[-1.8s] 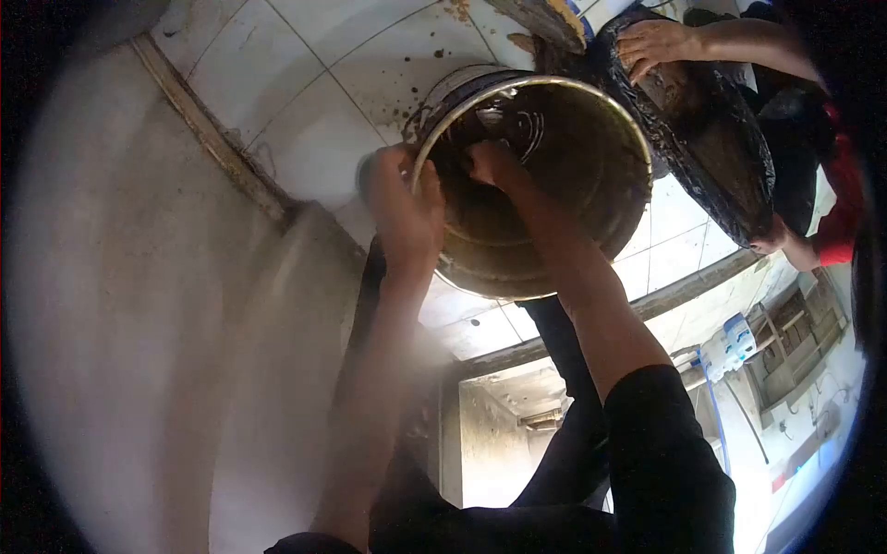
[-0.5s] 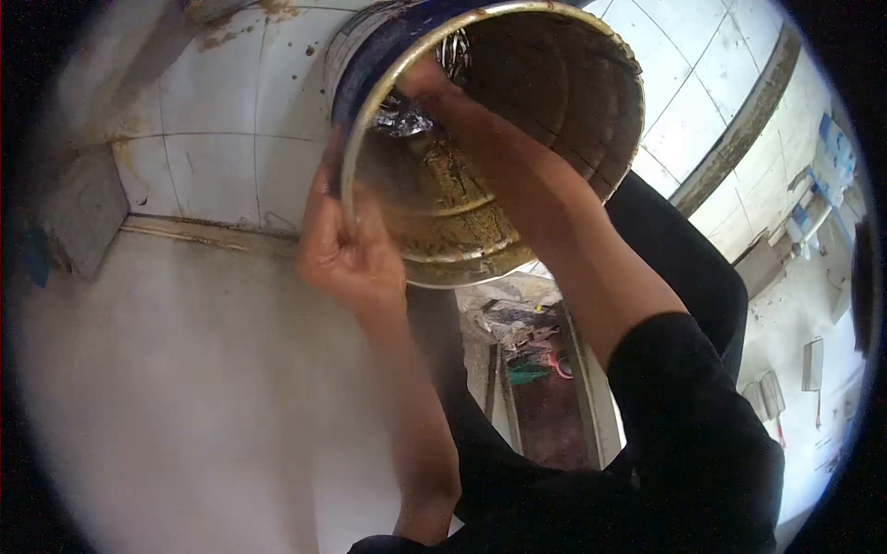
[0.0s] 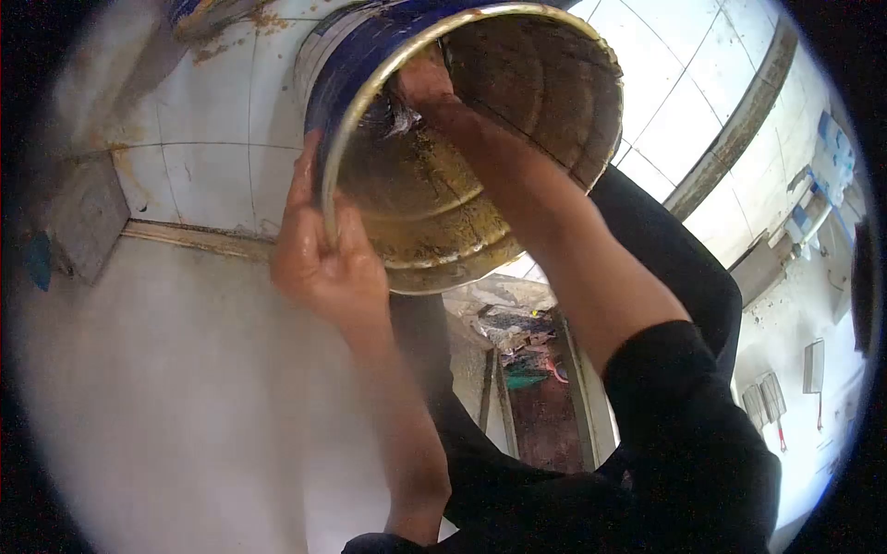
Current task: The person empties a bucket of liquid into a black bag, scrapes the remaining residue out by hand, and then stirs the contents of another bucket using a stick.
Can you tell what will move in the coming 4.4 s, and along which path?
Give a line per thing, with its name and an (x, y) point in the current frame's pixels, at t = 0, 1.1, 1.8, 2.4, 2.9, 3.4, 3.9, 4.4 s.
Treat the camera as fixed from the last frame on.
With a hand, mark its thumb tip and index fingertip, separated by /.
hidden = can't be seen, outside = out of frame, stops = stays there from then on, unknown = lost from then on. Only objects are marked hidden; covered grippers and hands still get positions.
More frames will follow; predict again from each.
blue and white metal bucket with dark residue: (455, 138) (383, 340) (403, 226) (227, 149) hidden hidden hidden hidden
left hand: (339, 188)/(340, 211) outside (481, 298)/(464, 306) (153, 330)/(167, 295) (109, 538)/(92, 465) unknown
right hand: (396, 87)/(396, 70) (334, 254)/(236, 165) (411, 188)/(404, 188) unknown

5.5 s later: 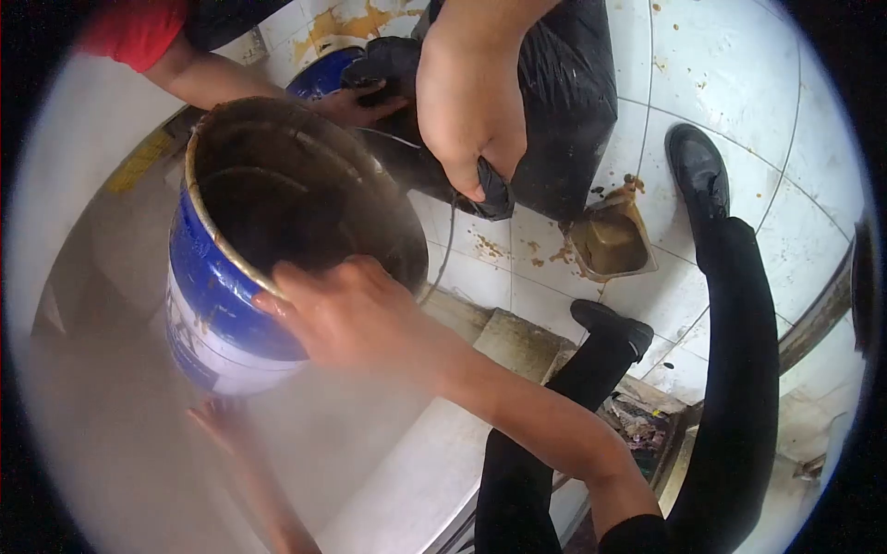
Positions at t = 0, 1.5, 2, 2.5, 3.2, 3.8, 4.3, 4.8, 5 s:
blue and white metal bucket with dark residue: (284, 247) (261, 250) (255, 247) (261, 251) (259, 241) (262, 237) (265, 237) (260, 243) (256, 247)
left hand: (188, 412)/(210, 394) (184, 419)/(199, 393) (183, 420)/(196, 391) (185, 421)/(199, 393) (183, 418)/(196, 387) (175, 411)/(190, 380) (176, 410)/(190, 381) (169, 423)/(180, 391) (163, 429)/(176, 396)
right hand: (266, 309)/(294, 295) (305, 267)/(331, 275) (315, 263)/(339, 270) (325, 274)/(346, 280) (320, 268)/(340, 272) (310, 282)/(333, 277) (316, 304)/(337, 297) (320, 314)/(339, 306) (322, 320)/(342, 310)

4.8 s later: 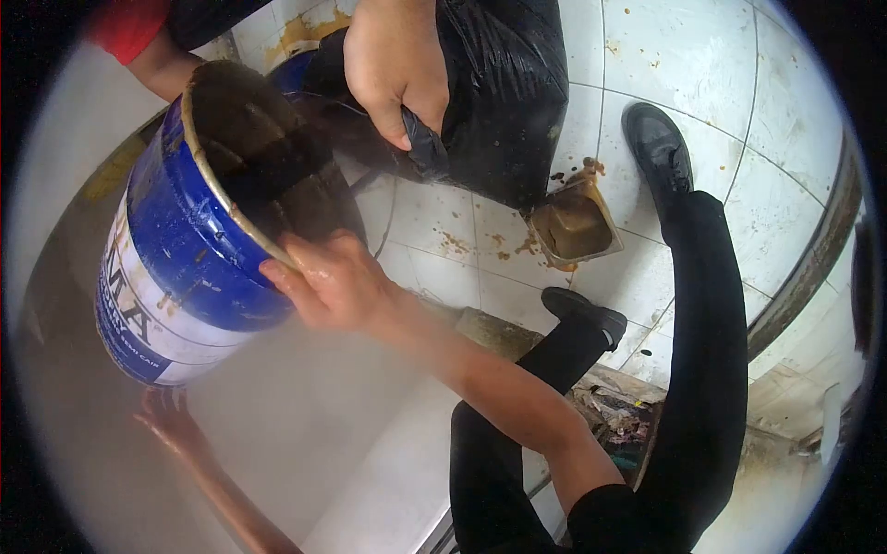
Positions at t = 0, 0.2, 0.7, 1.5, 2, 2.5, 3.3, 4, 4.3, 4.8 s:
blue and white metal bucket with dark residue: (222, 226) (218, 229) (207, 237) (205, 235) (211, 226) (221, 225) (230, 219) (224, 214) (241, 215) (280, 243)
left hand: (137, 417)/(148, 385) (131, 423)/(144, 391) (124, 436)/(134, 401) (124, 441)/(131, 400) (126, 433)/(134, 389) (132, 425)/(141, 386) (128, 422)/(138, 385) (132, 410)/(147, 370) (149, 391)/(168, 356) (225, 355)/(244, 324)
right hand: (267, 274)/(287, 270) (270, 282)/(290, 274) (268, 285)/(286, 281) (290, 261)/(304, 262) (298, 261)/(316, 264) (297, 278)/(322, 279) (262, 316)/(292, 308) (233, 360)/(251, 337) (239, 366)/(259, 342) (258, 400)/(278, 391)

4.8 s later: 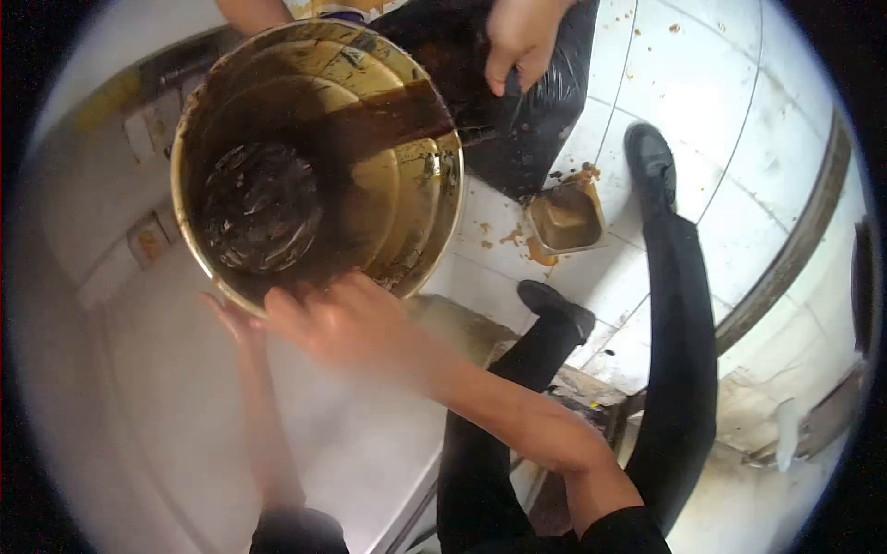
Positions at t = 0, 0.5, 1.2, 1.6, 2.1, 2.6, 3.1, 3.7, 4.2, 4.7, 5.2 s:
blue and white metal bucket with dark residue: (316, 169) (295, 230) (364, 282) (366, 299) (398, 273) (383, 289) stops
left hand: (203, 300)/(227, 271) (284, 307)/(310, 279) unknown
right hand: (278, 327)/(309, 316) (291, 347)/(284, 338) (391, 341)/(388, 338) (400, 360)/(392, 343) (370, 302)/(374, 288) (425, 238)/(426, 230) (666, 194)/(663, 176) (748, 187)/(743, 161) (336, 297)/(270, 250) (99, 394)/(81, 362) (325, 333)/(324, 310)

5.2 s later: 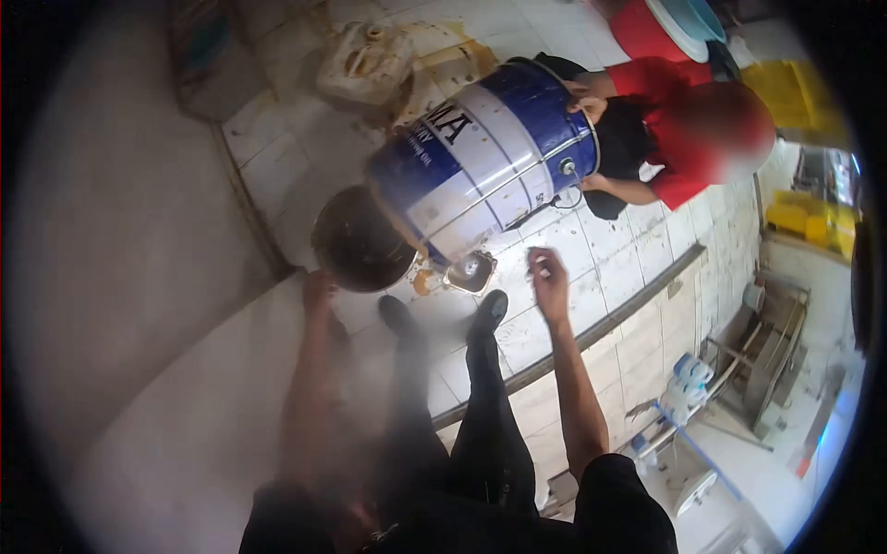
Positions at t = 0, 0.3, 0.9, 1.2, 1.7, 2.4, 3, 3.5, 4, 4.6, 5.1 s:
blue and white metal bucket with orange residue: (482, 161) (482, 177) (462, 181) (470, 188) (466, 169) (520, 151) (533, 141) (535, 149) (535, 147) (532, 150) (523, 141)
left hand: (325, 270)/(328, 271) (340, 234)/(355, 238) (363, 219)/(352, 219) (320, 229)/(329, 224) (276, 175)/(279, 191) (389, 93)/(365, 123) (427, 92)/(411, 123) (479, 104)/(440, 124) (505, 116)/(448, 118) (515, 117)/(465, 113) (489, 81)/(454, 89)
right hand: (532, 261)/(532, 255) (596, 183)/(608, 174) (555, 171)/(545, 171) (511, 227)/(520, 223) (516, 216)/(525, 220) (569, 183)/(568, 190) (573, 166)/(577, 169) (566, 176)/(570, 179) (569, 185)/(564, 190) (563, 188)/(557, 199) (556, 186)/(549, 197)

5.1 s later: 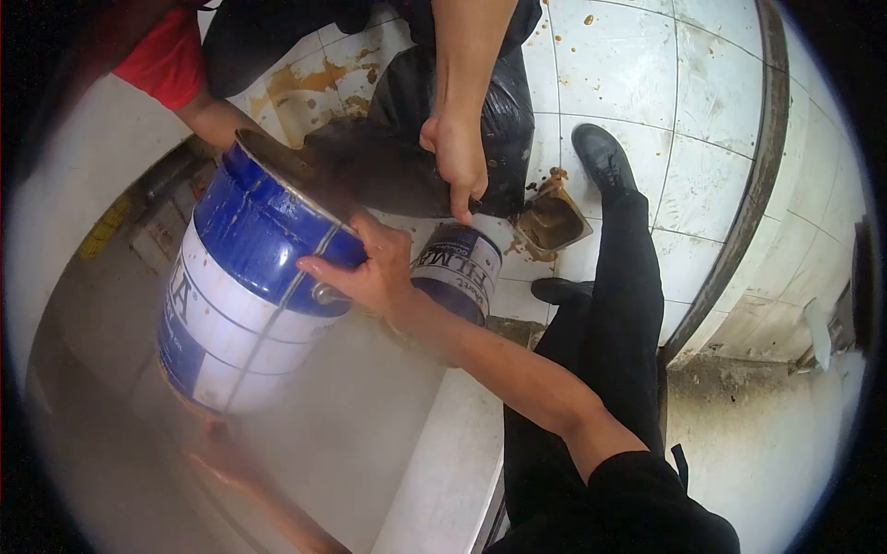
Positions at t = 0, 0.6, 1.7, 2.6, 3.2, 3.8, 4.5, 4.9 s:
left hand: (192, 457)/(207, 421) (184, 463)/(196, 422) (176, 464)/(187, 418) (172, 459)/(183, 416) (173, 458)/(183, 416) (174, 458)/(184, 415) (165, 463)/(174, 418) (158, 467)/(167, 420)
right hand: (304, 268)/(349, 241) (304, 266)/(342, 242) (304, 275)/(352, 249) (305, 278)/(351, 253) (304, 280)/(350, 259) (302, 284)/(352, 263) (298, 293)/(357, 276) (299, 291)/(356, 276)

